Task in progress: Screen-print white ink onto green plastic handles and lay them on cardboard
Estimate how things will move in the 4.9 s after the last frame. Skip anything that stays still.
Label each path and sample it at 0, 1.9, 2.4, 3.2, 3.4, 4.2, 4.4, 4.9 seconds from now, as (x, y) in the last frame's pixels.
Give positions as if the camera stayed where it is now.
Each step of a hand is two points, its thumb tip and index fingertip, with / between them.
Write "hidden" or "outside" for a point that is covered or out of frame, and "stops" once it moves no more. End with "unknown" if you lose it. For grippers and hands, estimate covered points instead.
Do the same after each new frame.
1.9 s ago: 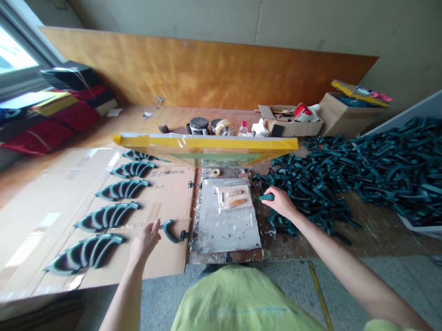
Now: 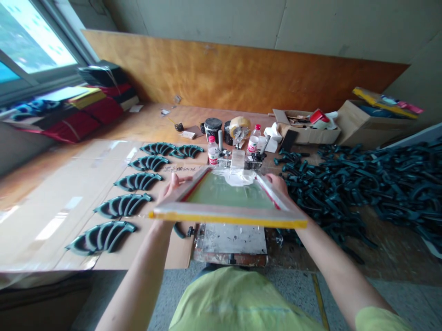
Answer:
yellow-edged screen printing frame: (229, 194) (233, 155) (234, 153) (234, 153) (234, 153) (230, 186) (228, 215) (228, 213)
ink-covered squeegee: (238, 161) (238, 161) (238, 161) (238, 161) (238, 161) (238, 161) (238, 161) (241, 191)
green plastic handle: hidden (239, 199) (203, 221) (178, 227) (170, 229) stops
left hand: (179, 176)/(189, 183) (176, 151)/(192, 157) (203, 219)/(207, 228) unknown
right hand: (262, 177)/(260, 174) (250, 196)/(251, 192) (249, 220)/(246, 221) (250, 203)/(249, 200) (239, 207)/(238, 204) (258, 181)/(256, 183) (251, 172)/(251, 160) (247, 197)/(241, 199)

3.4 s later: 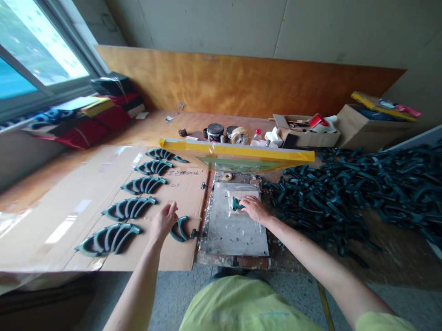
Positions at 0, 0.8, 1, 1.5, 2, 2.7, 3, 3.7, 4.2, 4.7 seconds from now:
yellow-edged screen printing frame: (236, 157) (232, 189) (230, 217) (231, 216) (231, 217) (235, 164) (223, 155) (223, 155) (223, 155) (231, 206)
ink-covered squeegee: (240, 165) (240, 165) (240, 165) (242, 193) (242, 201) hidden hidden hidden hidden (241, 167)
green plastic handle: (240, 205) hidden hidden hidden hidden (243, 201) (234, 199) (165, 237) stops
left hand: (178, 201)/(179, 209) (185, 171)/(196, 181) (199, 207)/(199, 202) (202, 214)/(199, 206) (202, 213)/(199, 206) (183, 160)/(196, 167) (216, 202)/(221, 209) (170, 237)/(171, 251) (178, 167)/(187, 169) (183, 193)/(192, 195)
right hand: (241, 209)/(240, 207) (259, 184)/(257, 186) (252, 175)/(252, 163) (249, 199)/(243, 202) (245, 203)/(240, 204) (256, 189)/(256, 187) (238, 207)/(237, 205) (284, 217)/(281, 215) (240, 199)/(235, 200) (263, 181)/(260, 181)

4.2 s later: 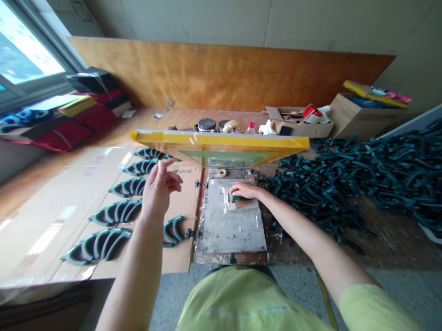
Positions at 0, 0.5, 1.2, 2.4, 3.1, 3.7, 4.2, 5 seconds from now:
yellow-edged screen printing frame: (224, 150) (225, 202) (226, 214) (225, 149) (222, 149) (222, 149) (224, 199) (225, 213)
ink-covered squeegee: hidden (235, 162) (242, 194) hidden hidden hidden (235, 161) (242, 188)
green plastic handle: (239, 198) hidden hidden (238, 197) (150, 258) hidden hidden (149, 252)
left hand: (163, 164)/(174, 166) (171, 192)/(182, 194) (195, 220)/(193, 213) (165, 156)/(182, 159) (154, 255)/(159, 260) (171, 173)/(174, 172) (172, 191)/(185, 192) (195, 219)/(192, 212)
right hand: (235, 195)/(230, 197) (258, 175)/(255, 176) (244, 196)/(240, 200) (245, 197)/(245, 191) (283, 208)/(277, 206) (239, 201)/(235, 198) (257, 182)/(254, 178) (243, 194)/(240, 197)

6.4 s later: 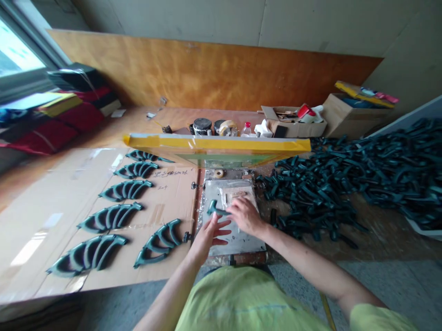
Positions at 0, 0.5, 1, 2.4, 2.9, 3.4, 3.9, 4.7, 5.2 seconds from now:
yellow-edged screen printing frame: (222, 152) (222, 152) (222, 152) (222, 152) (216, 157) (201, 169) (218, 213) (220, 214) (220, 182)
ink-covered squeegee: hidden hidden hidden (232, 158) (232, 158) (232, 158) (233, 178) (235, 198) (229, 159)
green plastic handle: (173, 231) (173, 231) (173, 231) (181, 163) (179, 168) stops
green plastic handle: (164, 237) (164, 237) (164, 237) (175, 166) (172, 169) stops
green plastic handle: (156, 245) (156, 245) (156, 245) (168, 168) stops
green plastic handle: (146, 258) (146, 258) (146, 258) (160, 168) stops
green plastic handle: (218, 211) (143, 279) (141, 270) (154, 172) stops
left hand: (215, 211)/(221, 217) (144, 273)/(159, 270) (147, 263)/(145, 271) (183, 172)/(175, 170) unknown
right hand: (228, 216)/(228, 214) (269, 211)/(273, 208) (267, 197)/(263, 191) unknown

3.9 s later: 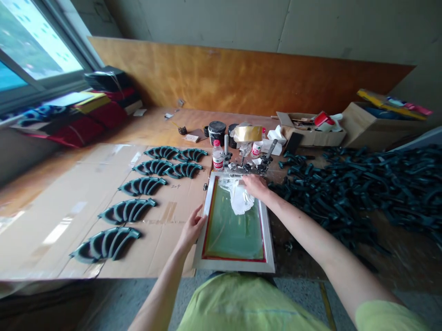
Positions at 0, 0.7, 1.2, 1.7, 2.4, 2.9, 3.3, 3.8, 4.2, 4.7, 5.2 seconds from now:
yellow-edged screen printing frame: (235, 221) (236, 221) (247, 193) (247, 160) (247, 160) (247, 160) (242, 193) (234, 219) (234, 220) (235, 220) (239, 156)
ink-covered squeegee: (245, 183) (248, 205) (246, 165) (246, 165) (246, 165) (246, 165) (246, 165) (246, 182) (247, 197) (246, 174) hidden
green plastic handle: hidden hidden hidden (229, 218) (209, 219) (191, 221) stops
left hand: (207, 215)/(203, 207) (207, 215)/(204, 209) (190, 177)/(200, 179) (231, 215)/(236, 224) unknown
right hand: (245, 186)/(244, 185) (249, 206)/(244, 206) (268, 173)/(268, 173) (241, 222)/(240, 219) (296, 210)/(295, 208) (249, 206)/(244, 201) unknown

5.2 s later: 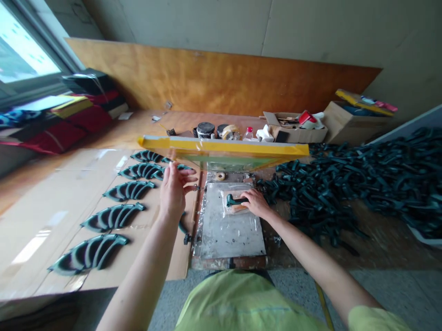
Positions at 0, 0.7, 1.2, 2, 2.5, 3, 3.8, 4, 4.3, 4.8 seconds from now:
yellow-edged screen printing frame: (227, 154) (204, 154) (204, 154) (225, 216) (224, 216) (224, 217) (222, 153) stops
ink-covered squeegee: hidden hidden hidden (231, 175) (240, 196) (233, 180) hidden hidden hidden hidden
green plastic handle: (235, 201) (171, 228) stops
green plastic handle: hidden (294, 209) (238, 199) hidden hidden hidden (229, 197) (198, 228) (159, 242) (168, 238)
green plastic handle: hidden hidden hidden hidden hidden hidden hidden hidden (293, 212) (239, 204)
left hand: (180, 167)/(191, 171) (175, 229)/(173, 239) (179, 169)/(181, 173) (194, 220)/(190, 212) (194, 221)/(194, 215) (193, 218)/(190, 211) (209, 201)/(214, 203) (198, 227)/(205, 231) (163, 237)/(168, 246) (180, 200)/(178, 213)
right hand: (241, 204)/(241, 199) (306, 215)/(299, 213) (243, 202)/(238, 201) (236, 179)/(233, 169) (244, 200)/(240, 203) (235, 187)/(228, 178) (232, 209)/(232, 207) (235, 224)/(229, 222) (294, 217)/(290, 212) (235, 198)/(233, 201)

